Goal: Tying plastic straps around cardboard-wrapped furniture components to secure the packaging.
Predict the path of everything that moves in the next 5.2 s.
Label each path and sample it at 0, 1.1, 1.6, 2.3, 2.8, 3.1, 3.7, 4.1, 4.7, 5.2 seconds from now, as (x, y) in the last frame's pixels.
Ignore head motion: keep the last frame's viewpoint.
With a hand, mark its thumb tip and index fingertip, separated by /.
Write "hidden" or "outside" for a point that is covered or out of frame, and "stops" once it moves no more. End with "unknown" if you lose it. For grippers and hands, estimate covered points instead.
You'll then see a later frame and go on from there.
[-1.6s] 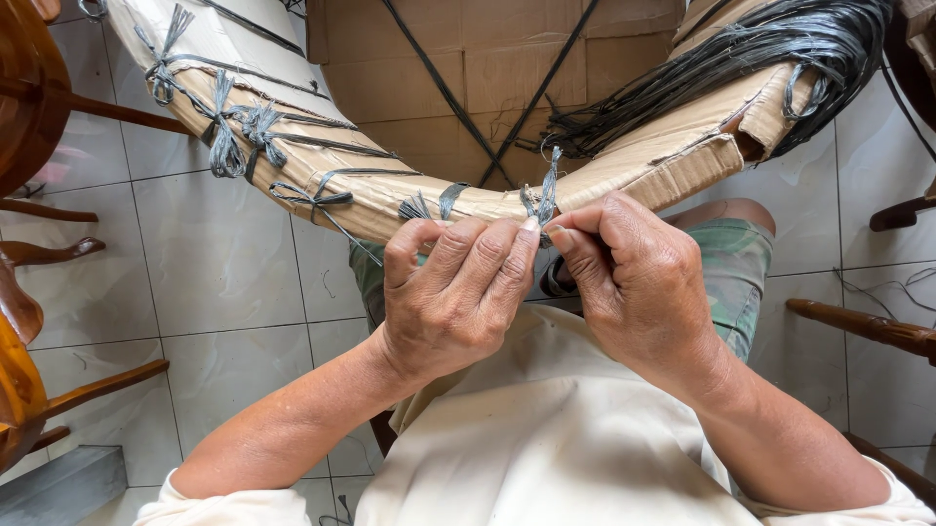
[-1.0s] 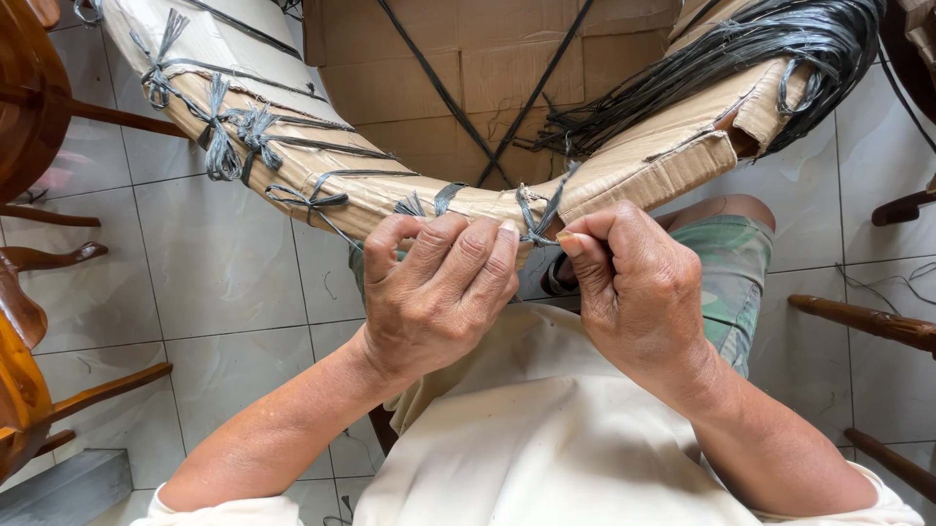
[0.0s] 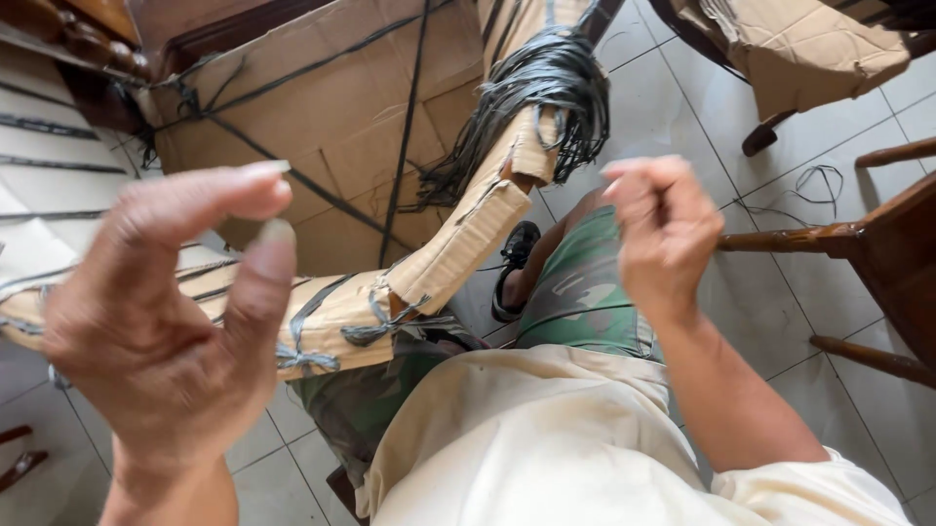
dark plastic strap: hidden (665, 47) (550, 142) (497, 300) (308, 189) (314, 198) (305, 212) (391, 190) (526, 259) (513, 231)
left hand: (282, 220)/(259, 179) (429, 62)/(417, 44) (404, 76)/(395, 97) (318, 106)/(322, 113) (356, 181)/(361, 179) (374, 187)/(370, 183) (358, 185)/(366, 181) (341, 159)/(341, 154) (363, 214)/(336, 230) (471, 212)/(506, 212)
right hand: (627, 177)/(619, 188) (720, 99)/(705, 124) (502, 81)/(519, 82) (589, 253)/(577, 271) (527, 266)/(519, 239) (524, 268)/(516, 246) (528, 264)/(519, 249) (564, 275)/(570, 291) (608, 273)/(610, 282) (546, 230)/(557, 229)

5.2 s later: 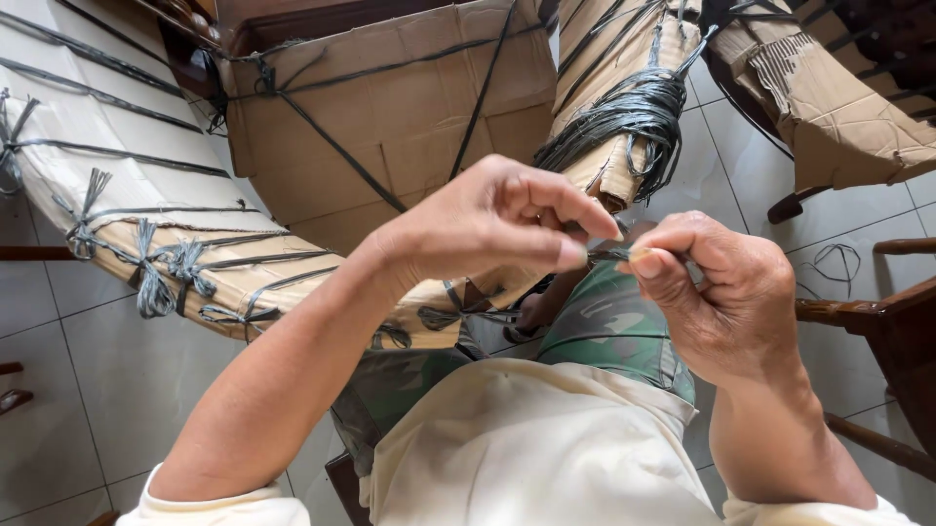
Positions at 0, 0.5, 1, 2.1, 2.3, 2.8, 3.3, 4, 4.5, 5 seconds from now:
dark plastic strap: (608, 254) (585, 185) (611, 221) (573, 240) (557, 233) (563, 245) (561, 242) (559, 244) (588, 262) (597, 261)
left hand: (590, 232)/(608, 237) (588, 217)/(584, 230) (582, 215)/(567, 225) (587, 197)/(556, 207) (580, 190)/(556, 197) (569, 281)/(543, 246) (539, 262)/(535, 250) (538, 229)/(518, 234) (570, 233)/(565, 252) (582, 273)/(576, 247)
right hand: (634, 259)/(639, 260) (607, 211)/(600, 203) (696, 206)/(683, 221) (558, 242)/(578, 229) (556, 247)/(566, 240) (574, 248)/(565, 254) (575, 245)/(565, 253) (598, 256)/(604, 259) (622, 283)/(618, 297) (638, 277)/(634, 280)

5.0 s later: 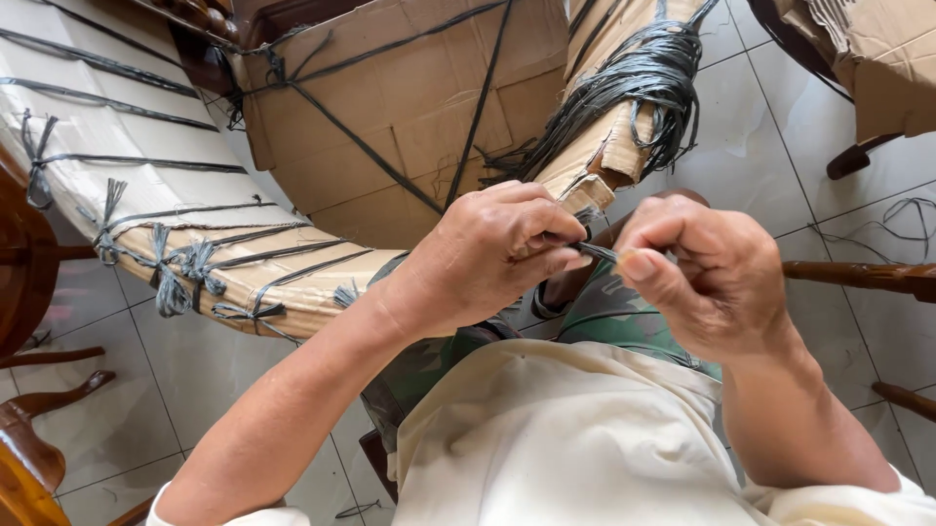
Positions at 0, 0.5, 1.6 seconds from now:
dark plastic strap: (592, 245) (555, 211) (556, 186)
left hand: (578, 259)/(571, 231) (568, 236)/(565, 223) (550, 241)/(525, 185)
right hand: (635, 262)/(633, 264) (579, 205)/(565, 190) (565, 217)/(587, 206)

